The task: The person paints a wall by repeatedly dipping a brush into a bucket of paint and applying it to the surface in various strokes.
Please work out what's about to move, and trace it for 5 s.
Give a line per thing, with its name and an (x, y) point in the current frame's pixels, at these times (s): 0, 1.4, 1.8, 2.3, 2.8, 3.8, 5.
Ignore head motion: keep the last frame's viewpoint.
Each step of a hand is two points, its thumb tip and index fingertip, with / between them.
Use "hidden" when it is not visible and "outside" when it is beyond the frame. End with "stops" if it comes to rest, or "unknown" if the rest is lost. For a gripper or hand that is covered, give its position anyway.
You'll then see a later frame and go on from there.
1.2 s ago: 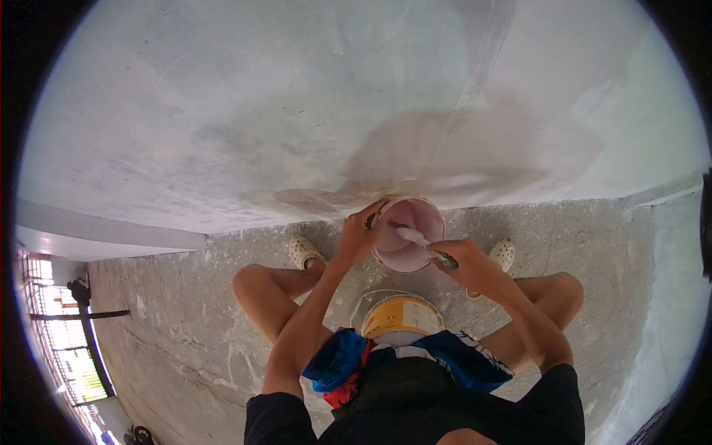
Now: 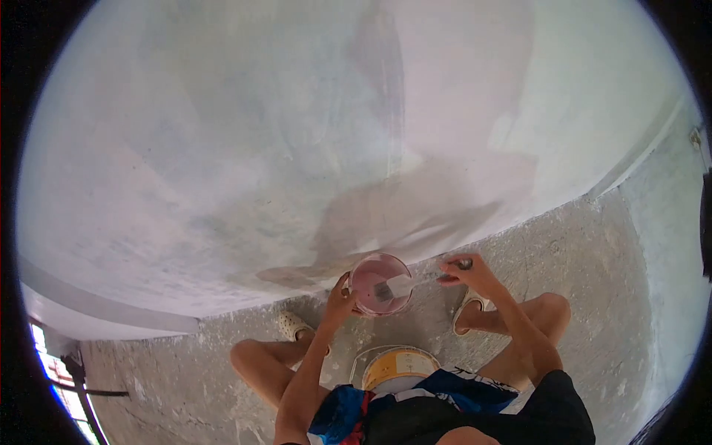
small pink paint bucket: (379, 285) (392, 279) (396, 281) (395, 283) (396, 287) (393, 308) (401, 309)
white long-handled paintbrush: (414, 281) (445, 252) (531, 60) (470, 191) (458, 227) (422, 258) (453, 223)
left hand: (359, 292)/(350, 274) (367, 282)/(359, 266) (371, 281)/(366, 266) (371, 286)/(364, 270) (372, 287)/(367, 271) (371, 306)/(367, 291) (377, 307)/(373, 290)
right hand: (446, 268)/(443, 267) (503, 281)/(498, 262) (632, 147)/(628, 106) (518, 259)/(504, 221) (503, 275)/(491, 246) (450, 288)/(446, 271) (481, 273)/(483, 254)

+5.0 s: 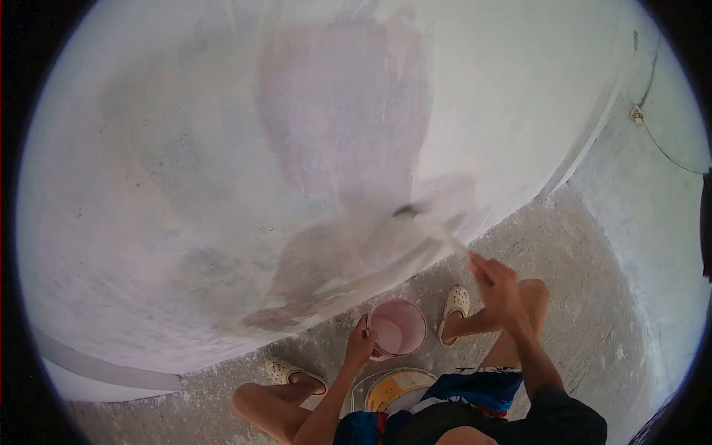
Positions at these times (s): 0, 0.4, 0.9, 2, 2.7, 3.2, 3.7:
small pink paint bucket: (396, 328) (394, 329) (389, 346) (383, 344) (382, 347) (373, 339) (366, 333)
white long-handled paintbrush: (441, 235) (440, 244) (417, 271) (385, 234) (371, 310) (383, 286) (393, 342)
left hand: (374, 331)/(365, 316) (372, 331)/(364, 317) (370, 346)/(358, 331) (362, 348)/(350, 330) (366, 352)/(354, 336) (357, 346)/(343, 331) (345, 342)/(337, 323)
right hand: (473, 271)/(472, 255) (461, 288)/(461, 272) (444, 304)/(440, 288) (434, 301)/(428, 271) (397, 331)/(388, 317) (411, 327)/(406, 308) (423, 364)/(414, 352)

